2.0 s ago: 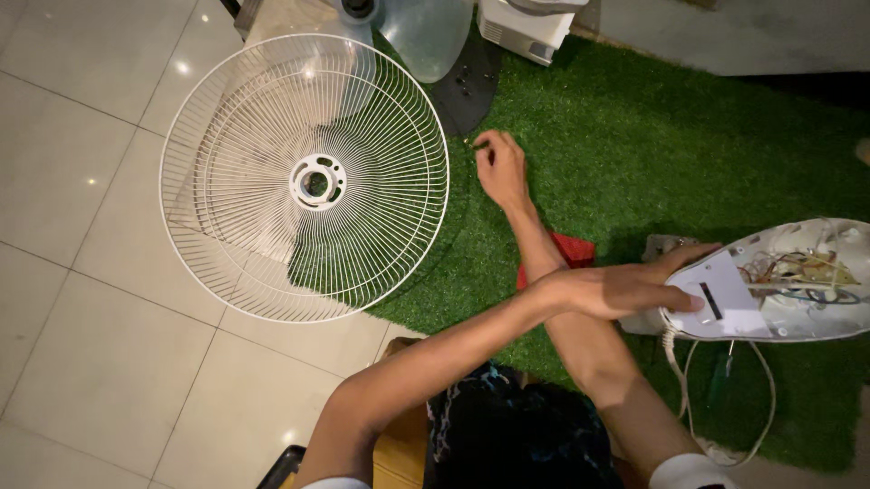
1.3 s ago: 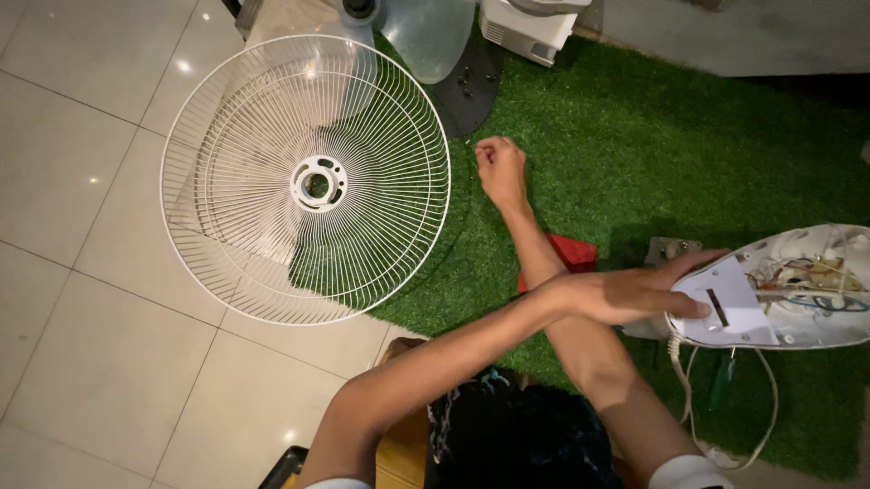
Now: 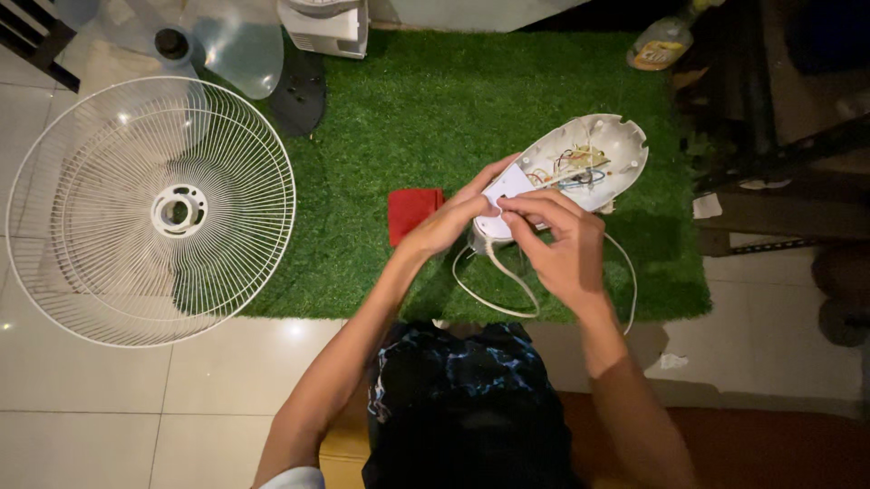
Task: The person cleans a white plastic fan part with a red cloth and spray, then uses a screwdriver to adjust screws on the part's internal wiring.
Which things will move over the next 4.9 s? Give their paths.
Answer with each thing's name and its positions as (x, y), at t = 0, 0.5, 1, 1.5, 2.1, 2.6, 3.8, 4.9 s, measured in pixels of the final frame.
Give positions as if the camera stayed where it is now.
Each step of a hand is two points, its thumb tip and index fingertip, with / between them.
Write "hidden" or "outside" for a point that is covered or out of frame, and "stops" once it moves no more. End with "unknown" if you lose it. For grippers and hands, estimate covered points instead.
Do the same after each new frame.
white plastic fan base housing with wiring: (563, 171) (544, 176) (558, 183) (566, 182) (571, 175) (582, 164) (589, 147) (578, 171)
small metal screw: hidden hidden hidden hidden (487, 222) hidden hidden (491, 201)
left hand: (489, 209)/(516, 160) (478, 240)/(458, 200) (488, 243)/(474, 200) (489, 226)/(482, 191) (498, 226)/(486, 183) (506, 218)/(492, 182) (502, 211)/(482, 184) (497, 204)/(484, 198)
right hand: (508, 217)/(502, 199) (485, 222)/(480, 207) (496, 227)/(492, 211) (488, 233)/(480, 219) (504, 232)/(496, 217) (508, 227)/(507, 218) (511, 205)/(500, 201) (613, 238)/(612, 235)

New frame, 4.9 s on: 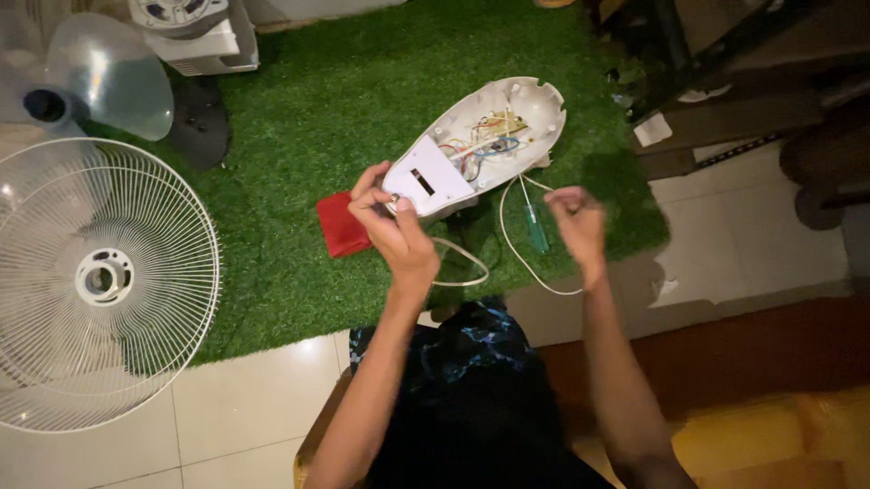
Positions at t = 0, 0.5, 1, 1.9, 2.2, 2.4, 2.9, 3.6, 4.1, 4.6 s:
white plastic fan base housing with wiring: (473, 147) (475, 148) (469, 151) (452, 161) (453, 161) (451, 161) (452, 168) (452, 174) (456, 167) (453, 167)
green-handled screwdriver: (533, 220) (534, 211) (787, 130) (484, 162) (480, 162) (467, 156) (407, 169) (370, 192) (403, 164) (391, 177)
small metal screw: (394, 198) (395, 198) (395, 200) (394, 209) (395, 208) (397, 210) (357, 235) (348, 240) (362, 227) (356, 230)
left hand: (402, 199)/(387, 196) (403, 197)/(388, 197) (402, 201)/(386, 199) (401, 211)/(385, 208) (401, 212)/(387, 207) (406, 207)/(389, 205) (407, 209)/(387, 181) stops
right hand: (552, 197)/(551, 194) (533, 226)/(541, 210) (810, 180)/(784, 164) (516, 126)/(524, 120) (504, 122)/(514, 115) (486, 120)/(501, 97) (421, 147)/(441, 74) (412, 184)/(399, 134) (453, 151)/(449, 86) (426, 173)/(421, 84)

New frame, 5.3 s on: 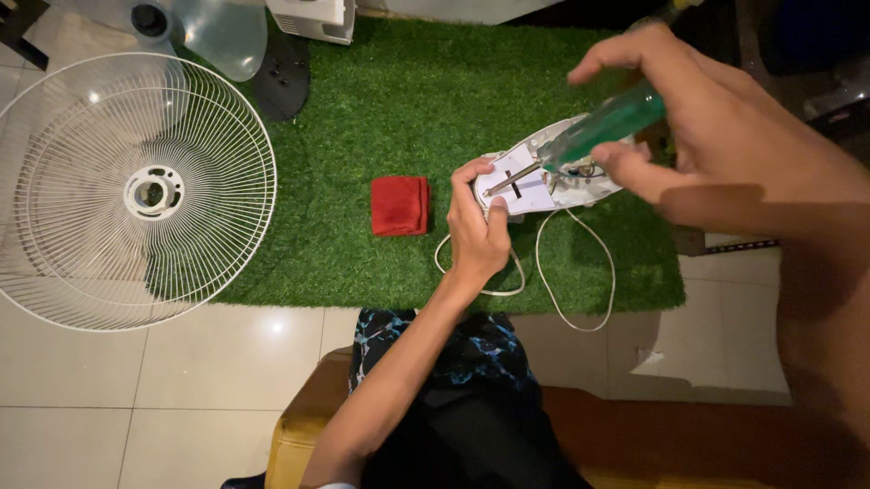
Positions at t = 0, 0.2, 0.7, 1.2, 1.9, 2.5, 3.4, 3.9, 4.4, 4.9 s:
right hand: (603, 157)/(592, 85) (594, 156)/(600, 98) (608, 155)/(611, 101) (609, 152)/(618, 95) (612, 147)/(633, 63) (593, 153)/(589, 85) (604, 158)/(610, 75) (597, 145)/(601, 58) (600, 149)/(597, 84) (588, 150)/(604, 93)

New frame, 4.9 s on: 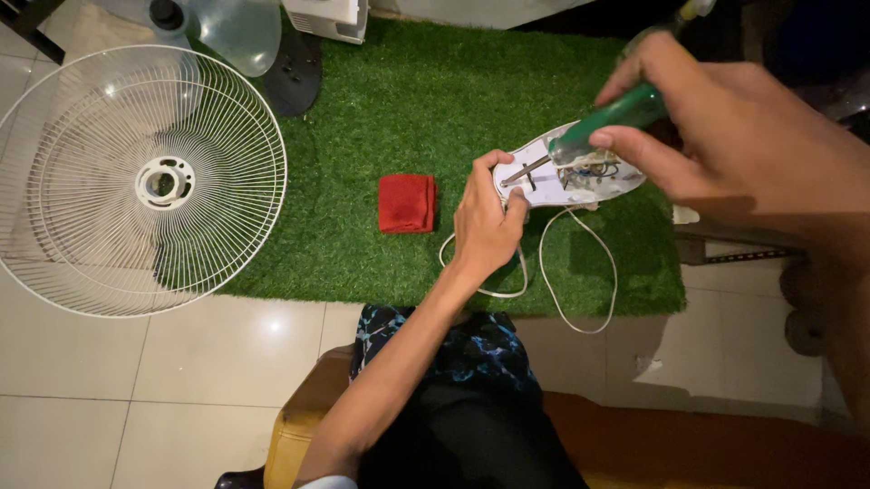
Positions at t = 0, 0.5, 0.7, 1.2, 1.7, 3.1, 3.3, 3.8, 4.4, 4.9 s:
white plastic fan base housing with wiring: (568, 170) (569, 168) (570, 165) (572, 170) (570, 169) (578, 172) (578, 171) (584, 174) stops
green-handled screwdriver: (582, 137) (589, 142) (590, 135) (581, 137) (575, 137) (591, 150) (585, 148) (596, 150) (604, 150) (613, 155)
small metal screw: (504, 183) (504, 184) (503, 182) (504, 185) (500, 182) (514, 188) (513, 186) (522, 188) stops
left hand: (514, 191)/(501, 155) (515, 190)/(501, 155) (514, 189)/(501, 156) (513, 192)/(503, 156) (512, 191)/(501, 155) (521, 196)/(512, 159) (520, 192)/(511, 157) (529, 196)/(518, 160) stops
right hand: (600, 145)/(617, 91) (614, 147)/(634, 88) (614, 147)/(628, 67) (611, 146)/(613, 83) (598, 152)/(605, 61) (629, 146)/(655, 113) (619, 166)/(614, 107) (622, 161)/(629, 98) (632, 169)/(652, 99) (647, 161)/(692, 124)

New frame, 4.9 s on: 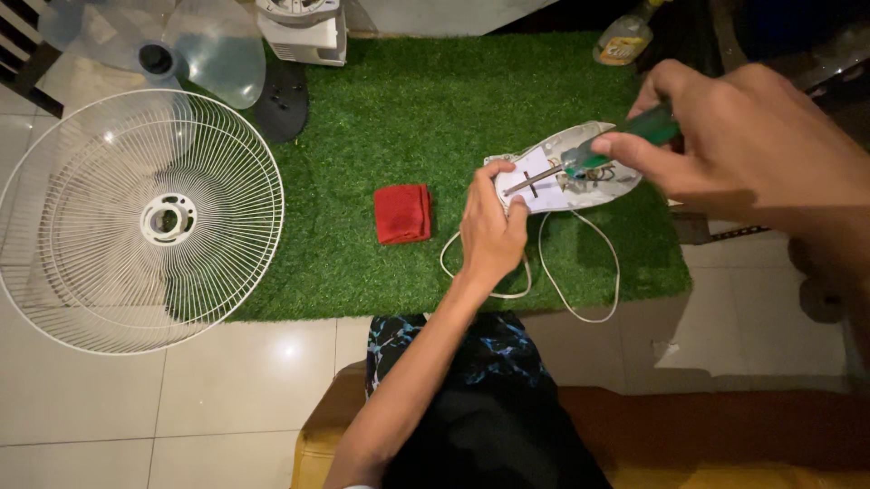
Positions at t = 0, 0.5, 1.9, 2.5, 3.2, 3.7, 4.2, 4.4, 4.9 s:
white plastic fan base housing with wiring: (567, 171) (565, 173) (573, 174) (575, 177) (580, 181) (579, 182) (581, 186) (585, 178) (589, 176)
green-handled screwdriver: (587, 155) (583, 153) (577, 144) (591, 145) (593, 159) (601, 146) (608, 141) (620, 135) (710, 131)
small metal screw: (506, 193) (505, 193) (514, 189) (516, 193) (526, 194) (526, 190) (526, 194) (532, 195) (549, 197)
left hand: (516, 199)/(503, 166) (513, 201)/(501, 166) (526, 199)/(507, 156) (526, 203)/(513, 162) (539, 204)/(527, 163) (534, 202)/(526, 160) (534, 206)/(527, 162) (546, 209)/(534, 163) (560, 204)/(544, 158)
right hand: (619, 157)/(658, 118) (617, 159)/(632, 120) (624, 161)/(616, 117) (638, 167)/(644, 132) (651, 168)/(642, 120) (655, 181)/(645, 133) (659, 152)/(679, 131) (665, 94)/(696, 130) (783, 139)/(757, 174)

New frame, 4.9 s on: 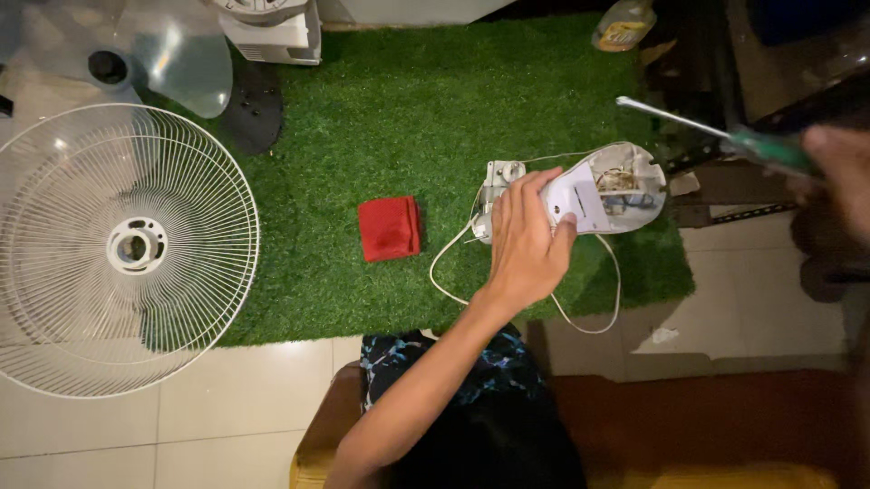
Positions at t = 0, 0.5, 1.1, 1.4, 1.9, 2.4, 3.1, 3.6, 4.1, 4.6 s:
white plastic fan base housing with wiring: (601, 190) (602, 188) (574, 196) (556, 196) (541, 203) (520, 193) (509, 176) (505, 171) (504, 170) (520, 177)
green-handled screwdriver: (737, 139) (665, 214) (582, 237) (587, 251) stops
small metal screw: (556, 213) (531, 208) (484, 223) (464, 225) (448, 239) (423, 228) (421, 196) (419, 193) (418, 193) (431, 201)
left hand: (569, 221)/(550, 170) (543, 219)/(530, 170) (496, 228)/(489, 185) (476, 232)/(470, 191) (478, 237)/(455, 198) (456, 228)/(430, 192) (302, 182)/(288, 171) (295, 167)/(291, 166) (290, 164)/(288, 162) (362, 146)/(358, 139)
right hand: (813, 138)/(781, 175) (666, 242)/(658, 250) (573, 253)/(590, 243) (640, 245)/(654, 234) (495, 265)/(504, 229) (473, 252)/(474, 226) (470, 220)/(472, 192) (468, 218)/(470, 189) (464, 218)/(467, 189) (477, 225)/(483, 197)

